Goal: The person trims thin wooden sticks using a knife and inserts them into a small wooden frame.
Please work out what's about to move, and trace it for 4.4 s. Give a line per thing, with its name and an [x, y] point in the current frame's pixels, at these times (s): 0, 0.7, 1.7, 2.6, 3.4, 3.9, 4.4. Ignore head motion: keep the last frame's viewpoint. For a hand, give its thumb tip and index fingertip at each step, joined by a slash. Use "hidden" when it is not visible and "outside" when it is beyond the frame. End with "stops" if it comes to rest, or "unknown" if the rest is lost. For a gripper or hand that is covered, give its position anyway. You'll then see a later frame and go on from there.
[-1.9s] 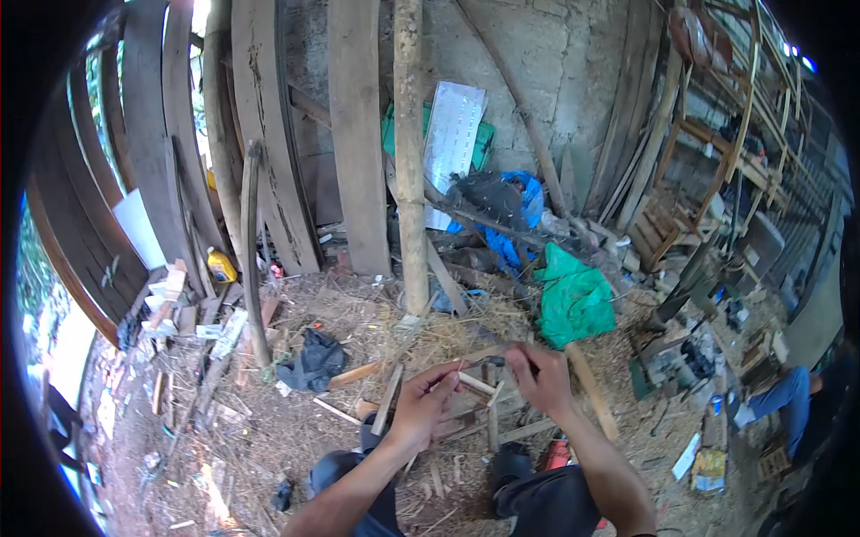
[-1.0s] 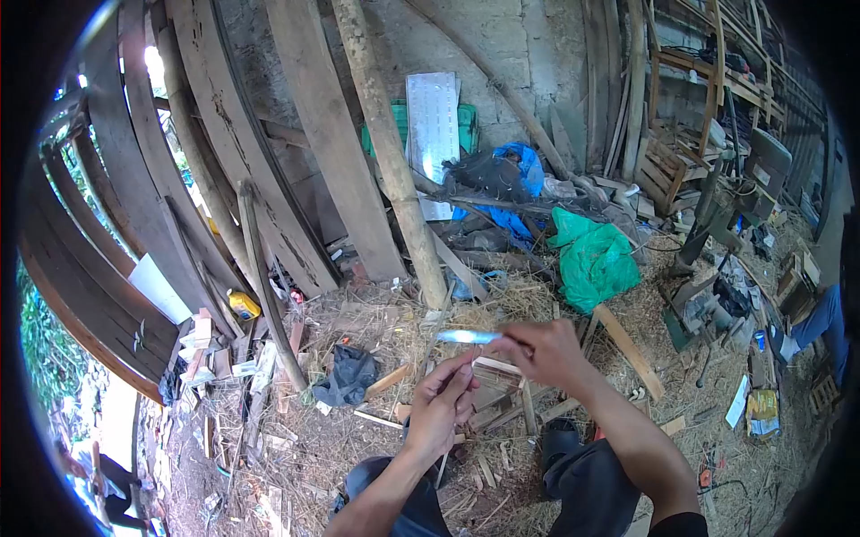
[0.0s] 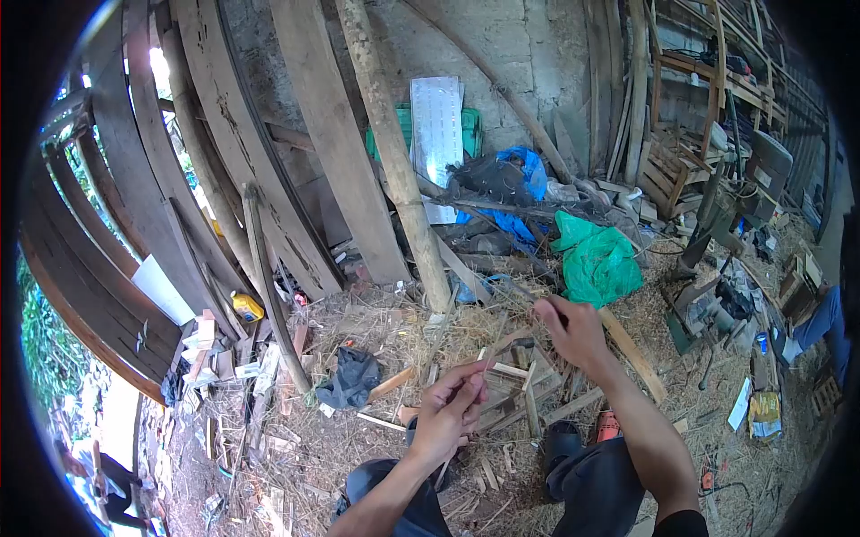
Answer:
small knife with dark handle: [540, 305] [502, 351] [506, 337] [547, 294] [524, 317] [512, 328] [493, 357]
thin wooden stick: [476, 383] [466, 385] [467, 387] [465, 391] [468, 401] [465, 404] [463, 392]
left hand: [476, 379]/[486, 361] [463, 373]/[473, 353] [459, 375]/[468, 348] [463, 380]/[471, 353] [473, 394]/[486, 363] [469, 391]/[482, 358] [466, 384]/[475, 353]
right hand: [540, 307]/[545, 310] [508, 349]/[513, 342] [508, 346]/[519, 340] [546, 299]/[553, 300] [525, 322]/[530, 323] [511, 336]/[518, 330] [498, 364]/[503, 352]

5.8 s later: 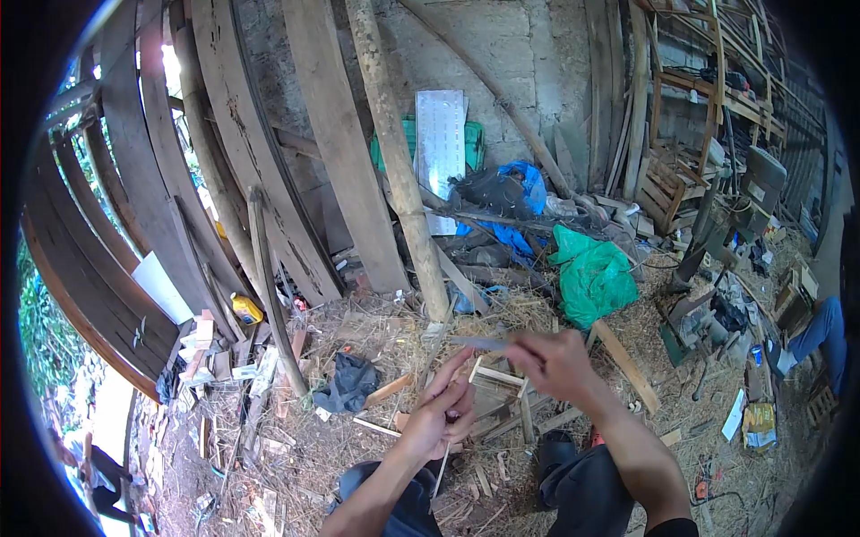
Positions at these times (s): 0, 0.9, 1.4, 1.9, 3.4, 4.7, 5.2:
thin wooden stick: [464, 393] [468, 389] [472, 395] [462, 395] [463, 402] [483, 370] [491, 329]
left hand: [459, 378]/[470, 351] [464, 381]/[473, 352] [469, 388]/[478, 360] [459, 379]/[473, 351] [464, 371]/[477, 352] [483, 386]/[491, 378] [477, 381]/[481, 363]
right hand: [513, 344]/[520, 340] [499, 357]/[509, 347] [513, 338]/[519, 332] [506, 341]/[514, 335] [494, 357]/[500, 350] [496, 352]/[482, 345] [490, 352]/[488, 356]

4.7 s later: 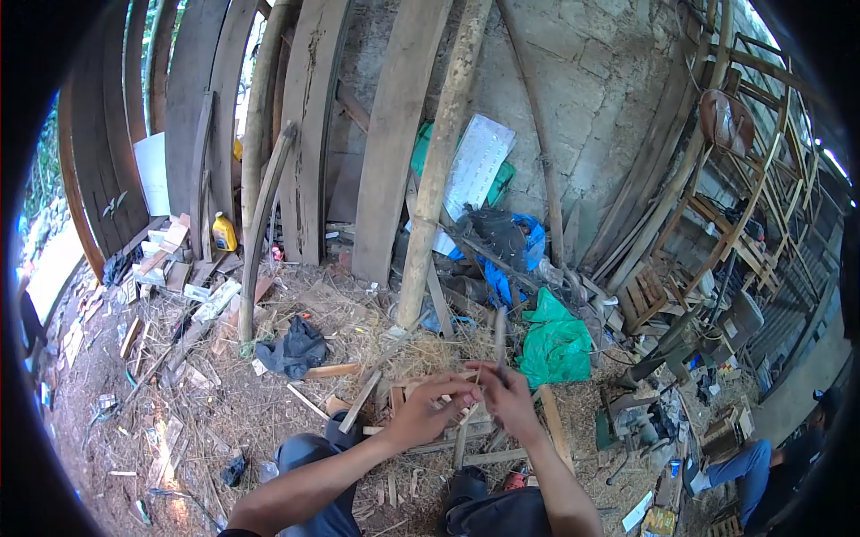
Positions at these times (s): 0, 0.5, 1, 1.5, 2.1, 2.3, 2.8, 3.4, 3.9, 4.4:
small knife with dark handle: [500, 361] [494, 370] [475, 379] [495, 367] [489, 370] [511, 366] [539, 345] [509, 355] [485, 377] [498, 369]
thin wooden stick: [470, 387] [491, 353] [483, 337] [497, 349] [500, 344] [504, 350] [513, 358] [504, 357] [499, 351] [497, 355]
left hand: [470, 400]/[478, 395] [462, 394]/[469, 380] [452, 381]/[465, 373] [460, 394]/[474, 391] [461, 391]/[475, 377] [465, 398]/[479, 381] [466, 409]/[480, 390] [466, 402]/[477, 393] [460, 398]/[468, 389] [463, 397]/[471, 388]
right hand: [486, 375]/[474, 365] [484, 373]/[477, 376] [478, 382]/[486, 381] [492, 375]/[500, 379] [492, 374]/[503, 377] [513, 367]/[521, 374] [543, 354]/[549, 362] [513, 361]/[521, 368] [485, 380]/[499, 382] [503, 373]/[514, 375]

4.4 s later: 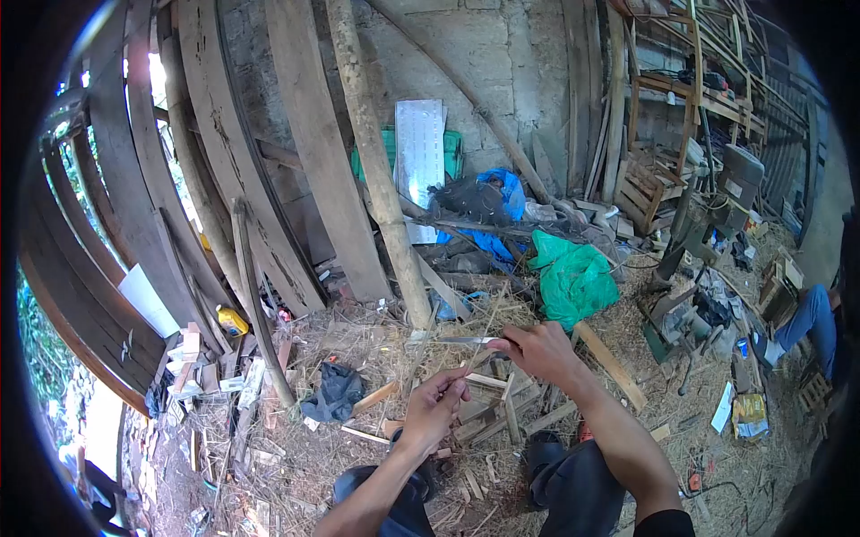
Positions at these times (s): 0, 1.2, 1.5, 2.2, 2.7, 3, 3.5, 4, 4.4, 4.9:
small knife with dark handle: [489, 341] [467, 365] [496, 324] [524, 307] [475, 362] [486, 354] [511, 324] [499, 330] [515, 321] [527, 314]
thin wooden stick: [481, 329] [461, 303] [480, 324] [489, 326] [481, 306] [477, 315] [472, 320] [485, 327] [488, 334] [472, 319]
left hand: [463, 384]/[470, 371] [447, 371]/[454, 352] [460, 384]/[468, 365] [462, 396]/[472, 366] [457, 381]/[467, 355] [456, 389]/[460, 361] [452, 387]/[459, 360] [459, 389]/[465, 367] [461, 390]/[469, 373] [454, 387]/[460, 364]
right hand: [494, 344]/[510, 340] [468, 368]/[483, 362] [495, 337]/[509, 338] [521, 317]/[529, 321] [476, 367]/[491, 358] [493, 357]/[509, 356] [513, 327]/[529, 328] [507, 330]/[519, 332] [512, 326]/[526, 329] [522, 320]/[527, 325]

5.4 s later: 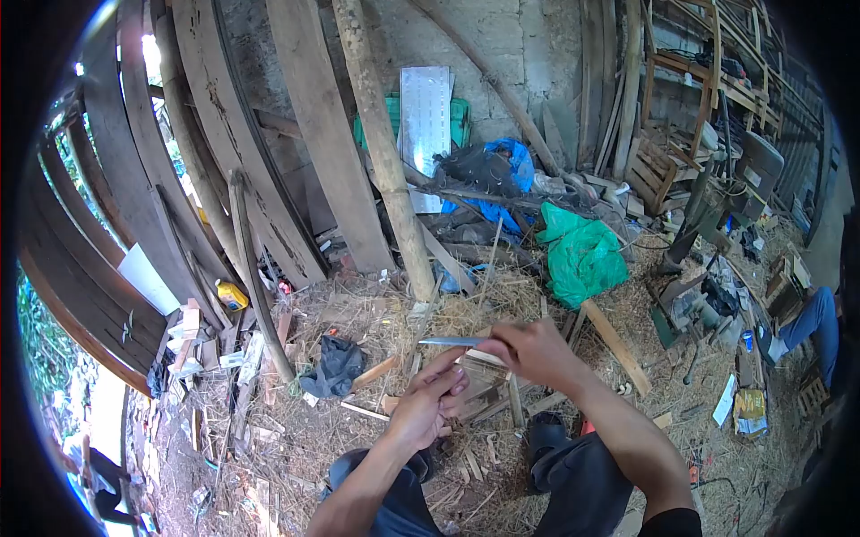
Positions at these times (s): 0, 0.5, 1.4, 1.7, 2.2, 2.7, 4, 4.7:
small knife with dark handle: [480, 342] [472, 347] [482, 348] [501, 320] [473, 350] [533, 301] [520, 308] [524, 298]
thin wooden stick: [485, 283] [487, 289] [495, 292] [508, 305] [479, 342] hidden [483, 331] hidden
left hand: [457, 370]/[464, 347] [457, 368]/[468, 348] [462, 369]/[472, 365] [465, 374]/[472, 370] [464, 371]/[463, 367] [435, 365]/[444, 370] [460, 365]/[468, 375] [426, 358]/[433, 358]
right hand: [487, 344]/[499, 340] [482, 346]/[486, 352] [486, 348]/[476, 346] [507, 317]/[495, 325] [478, 350]/[479, 360] [538, 303]/[530, 314] [521, 303]/[525, 323] [525, 299]/[523, 321]

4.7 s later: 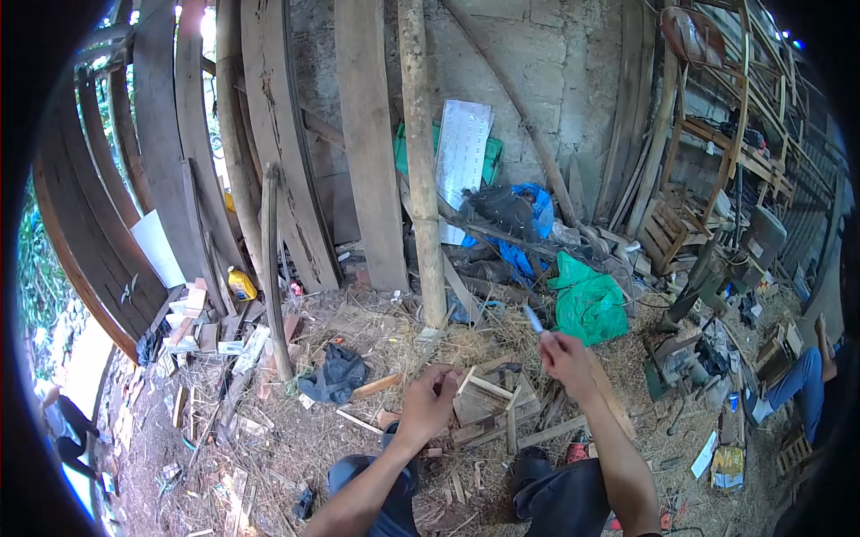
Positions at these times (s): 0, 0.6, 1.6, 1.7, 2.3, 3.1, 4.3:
small knife with dark handle: [544, 336] [528, 334] [519, 346] [494, 367] [508, 355] [494, 384] [531, 349]
thin wooden stick: hidden hidden hidden hidden hidden [489, 389] [500, 375]
left hand: [454, 376]/[458, 377] [474, 386]/[477, 381] [477, 389]/[483, 386] [479, 386]/[484, 385] [474, 390]/[479, 390] [473, 394]/[478, 389] [494, 392]/[493, 383]
right hand: [545, 337]/[540, 356] [525, 341]/[523, 359] [527, 344]/[513, 347] [501, 364]/[489, 370] [506, 358]/[495, 361] [497, 384]/[492, 395] [515, 352]/[514, 356]

